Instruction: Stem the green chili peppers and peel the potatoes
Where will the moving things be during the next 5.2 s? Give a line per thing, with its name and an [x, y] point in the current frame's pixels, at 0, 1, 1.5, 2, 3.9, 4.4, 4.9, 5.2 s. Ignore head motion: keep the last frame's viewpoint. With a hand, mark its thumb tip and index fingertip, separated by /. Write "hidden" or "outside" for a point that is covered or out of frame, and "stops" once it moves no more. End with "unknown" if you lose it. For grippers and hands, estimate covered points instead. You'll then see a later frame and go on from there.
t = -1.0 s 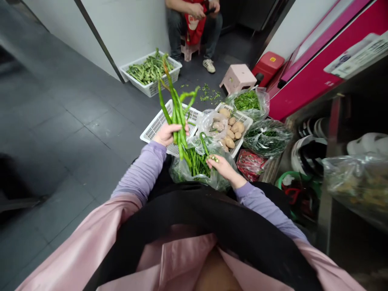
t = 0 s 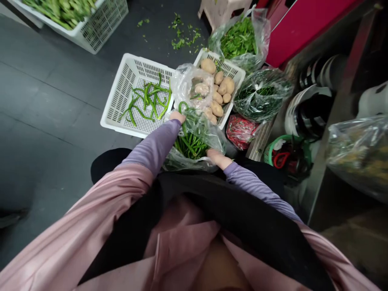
bunch of long green chili peppers: hidden hidden hidden [183, 144] [182, 131] [155, 114] [162, 111] [156, 106]
left hand: [185, 117]/[183, 116] [178, 133]/[177, 131] [179, 136]/[171, 133] [189, 142]/[183, 136] [191, 137]/[185, 130] [163, 105]/[159, 105] [166, 104]/[165, 103] [160, 99]/[163, 99]
right hand: [204, 156]/[205, 155] [190, 165]/[188, 163] [193, 162]/[191, 163] [194, 155]/[192, 151] [200, 161]/[195, 153] [214, 149]/[209, 146] [190, 147]/[202, 150] [210, 135]/[205, 138]

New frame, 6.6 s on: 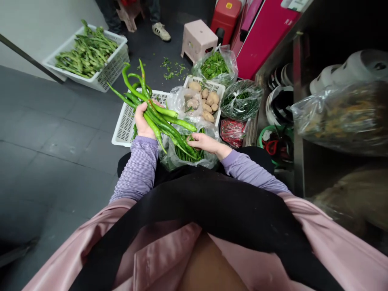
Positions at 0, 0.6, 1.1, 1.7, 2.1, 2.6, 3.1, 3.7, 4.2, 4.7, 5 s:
bunch of long green chili peppers: [154, 112] [161, 115] [168, 114] [172, 117] [157, 108] [148, 103] [148, 105] [150, 108] [155, 106] [145, 108] [148, 106]
left hand: [145, 101]/[150, 102] [153, 100]/[153, 103] [164, 106]/[160, 109] [169, 107]/[165, 109] [146, 100]/[141, 101] [136, 97]/[132, 99] [133, 99]/[129, 100] [135, 101]/[132, 102] [141, 96]/[141, 104] [126, 101]/[124, 103] [131, 100]/[130, 102]
right hand: [183, 145]/[187, 145] [188, 138]/[189, 137] [175, 129]/[174, 127] [165, 119]/[170, 125] [187, 110]/[195, 116] [199, 158]/[204, 156] [190, 140]/[195, 139] [191, 123]/[191, 123] [177, 132]/[180, 132] [193, 152]/[193, 143] [180, 138]/[183, 138]

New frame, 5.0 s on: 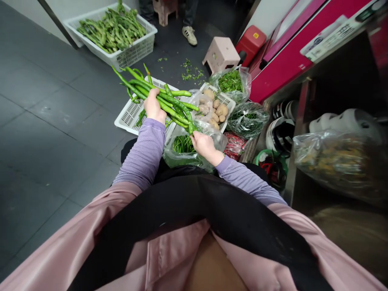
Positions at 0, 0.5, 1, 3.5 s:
bunch of long green chili peppers: [164, 99] [166, 100] [172, 102] [175, 113]
left hand: [157, 88]/[155, 90] [159, 87]/[157, 88] [172, 86]/[170, 89] [194, 158]/[191, 157]
right hand: [191, 138]/[193, 138] [200, 129]/[198, 132] [197, 145]/[200, 146] [207, 168]/[205, 169]

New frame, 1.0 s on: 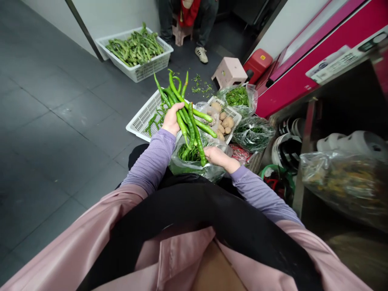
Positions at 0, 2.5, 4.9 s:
bunch of long green chili peppers: [183, 113] [184, 123] [184, 123]
left hand: [184, 100]/[182, 102] [198, 167]/[195, 165] [207, 174]/[207, 168]
right hand: [203, 154]/[205, 156] [211, 178]/[209, 180] [224, 153]/[226, 147]

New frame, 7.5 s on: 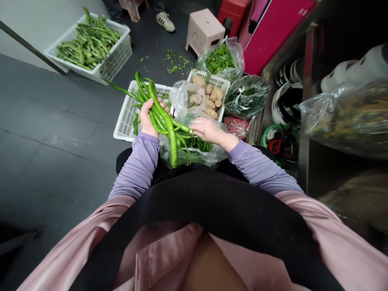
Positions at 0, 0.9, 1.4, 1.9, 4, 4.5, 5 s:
bunch of long green chili peppers: [160, 116] [171, 122] [170, 120] [175, 123] [172, 118] stops
left hand: [153, 99]/[159, 102] [169, 102]/[173, 107] [165, 98]/[169, 105] [161, 101]/[165, 106] [164, 108]/[162, 109] [164, 105]/[162, 108] [166, 105]/[164, 107]
right hand: [187, 132]/[189, 135] [186, 141]/[188, 140] [192, 138]/[195, 147] [194, 140]/[200, 147] [190, 124]/[188, 121] [187, 132]/[183, 127] [184, 132]/[185, 133]

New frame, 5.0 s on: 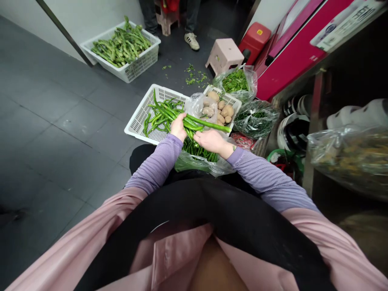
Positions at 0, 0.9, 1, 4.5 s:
bunch of long green chili peppers: [190, 123] [189, 120] [190, 121] [168, 116]
left hand: [186, 111]/[184, 113] [190, 109]/[187, 114] [192, 111]/[188, 114] [193, 146]/[189, 143]
right hand: [197, 139]/[197, 140] [194, 134]/[190, 132] [195, 137]/[191, 138] [208, 179]/[207, 181]

